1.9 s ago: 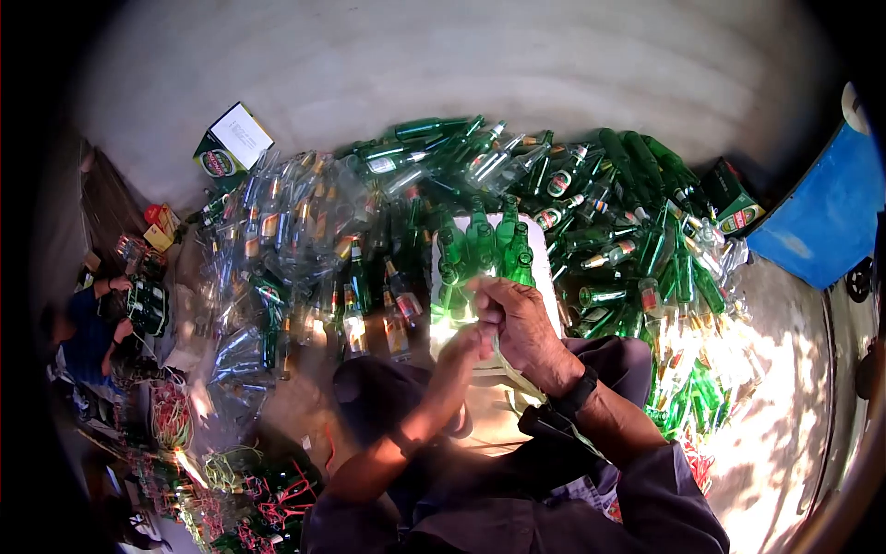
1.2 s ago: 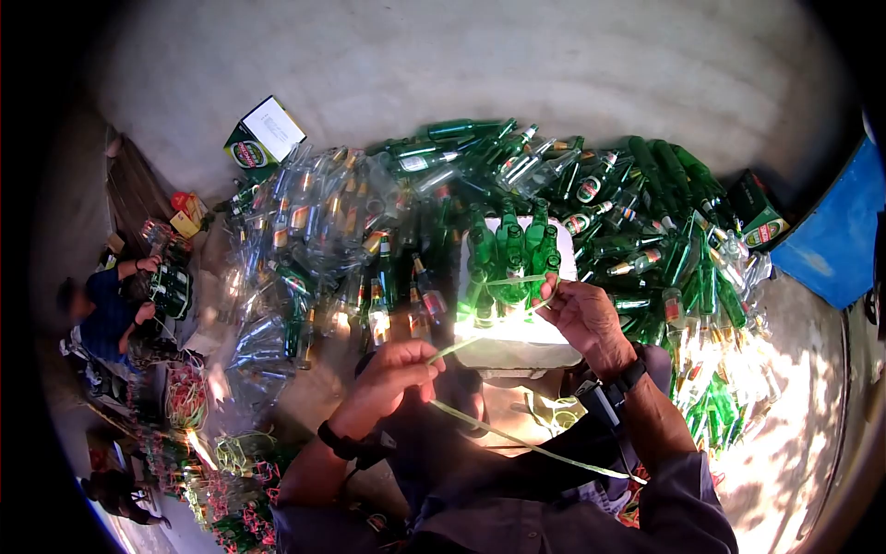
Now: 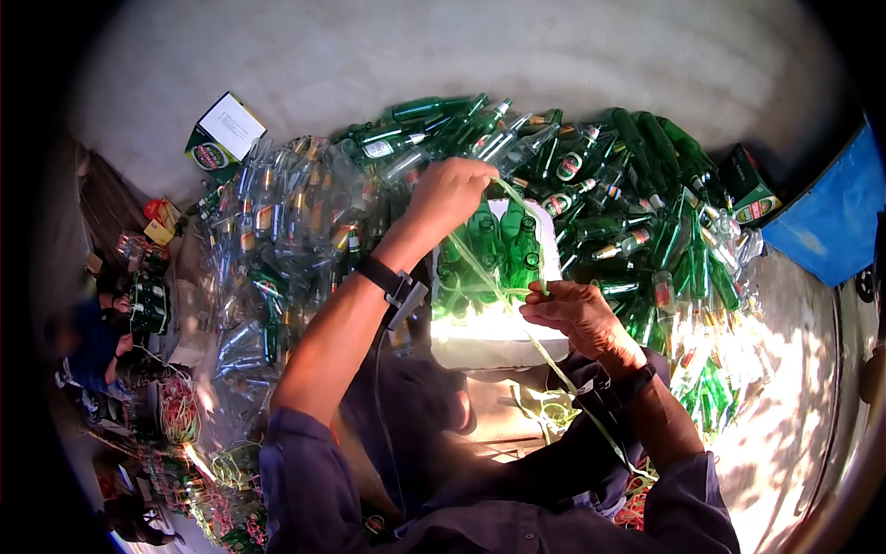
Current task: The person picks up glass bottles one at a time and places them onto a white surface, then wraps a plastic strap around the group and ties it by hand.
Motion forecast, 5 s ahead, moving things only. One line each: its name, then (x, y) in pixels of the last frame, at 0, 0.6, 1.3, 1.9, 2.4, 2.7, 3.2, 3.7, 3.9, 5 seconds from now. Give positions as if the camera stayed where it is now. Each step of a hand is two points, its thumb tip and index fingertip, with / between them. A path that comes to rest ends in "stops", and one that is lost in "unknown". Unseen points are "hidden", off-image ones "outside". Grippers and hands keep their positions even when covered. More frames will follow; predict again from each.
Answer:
light green plastic strap: (478, 267) (459, 242) (438, 300) (443, 204) (480, 181) (452, 269) (457, 275) (447, 269) (441, 289) (472, 287)
left hand: (487, 174)/(492, 169) (390, 226)/(394, 217) (352, 328)/(362, 329) (388, 204)/(394, 202) (441, 187)/(443, 194) (436, 194)/(441, 198) (436, 209)/(437, 213) (420, 216)/(422, 212) (408, 223)/(412, 217) (462, 345)/(471, 352)
right hand: (537, 300)/(533, 292) (551, 268)/(540, 280) (551, 272)/(545, 279) (560, 256)/(549, 274) (554, 250)/(547, 267) (555, 240)/(545, 261) (548, 252)/(546, 268) (540, 281)/(548, 291) (541, 282)/(547, 292) (461, 321)/(460, 329)

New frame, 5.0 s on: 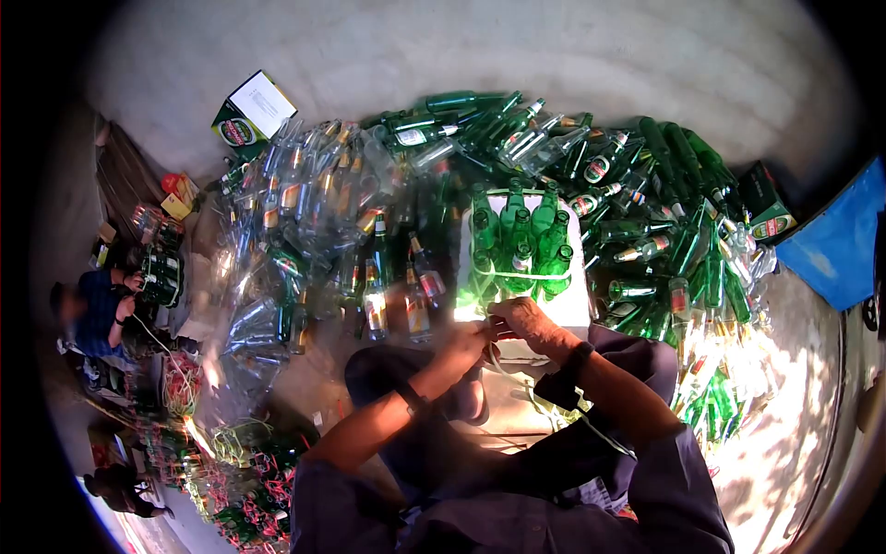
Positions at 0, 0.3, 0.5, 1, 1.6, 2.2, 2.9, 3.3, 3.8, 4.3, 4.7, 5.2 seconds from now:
light green plastic strap: (505, 274) (509, 276) (518, 276) (526, 272) stops
left hand: (492, 329)/(500, 337) (479, 328)/(474, 326) (498, 276)/(498, 256) (494, 263)/(500, 259) (499, 268)/(503, 256) (499, 269)/(499, 261) (496, 273)/(485, 240) (485, 270)/(486, 247) stops
right hand: (491, 307)/(489, 315) (480, 307)/(484, 306) (478, 306)/(487, 310) (491, 304)/(494, 312) (498, 305)/(500, 313) (497, 307)/(499, 319) (512, 298)/(508, 311) (502, 322)/(498, 330) (572, 278)/(568, 275) (575, 256)/(569, 260) (577, 267)/(575, 271) (467, 350)/(466, 325)

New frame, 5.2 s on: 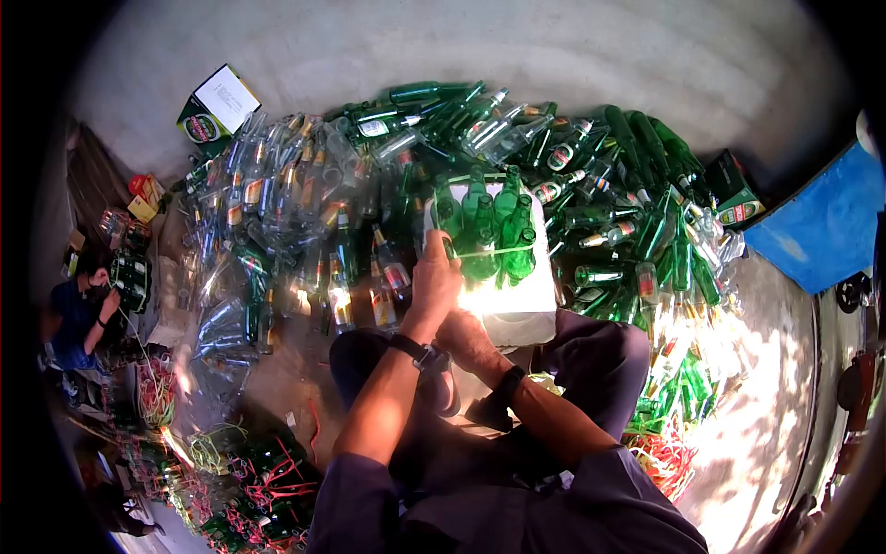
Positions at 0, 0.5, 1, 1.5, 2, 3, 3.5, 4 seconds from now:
light green plastic strap: (491, 252) (490, 252) (489, 251) (470, 254) (459, 257) (460, 267) (458, 260) (461, 251)
bundle of green glass bottles: (485, 230) (484, 230) (483, 230) (467, 226) (462, 228) (456, 230) (453, 227) (465, 227)
right hand: (434, 339)/(431, 313) (441, 344)/(443, 332) (439, 339)/(442, 325) (489, 247)/(501, 226) (468, 241)/(486, 256) (465, 264)/(490, 270) (464, 258)/(491, 263) (468, 182)/(477, 173)

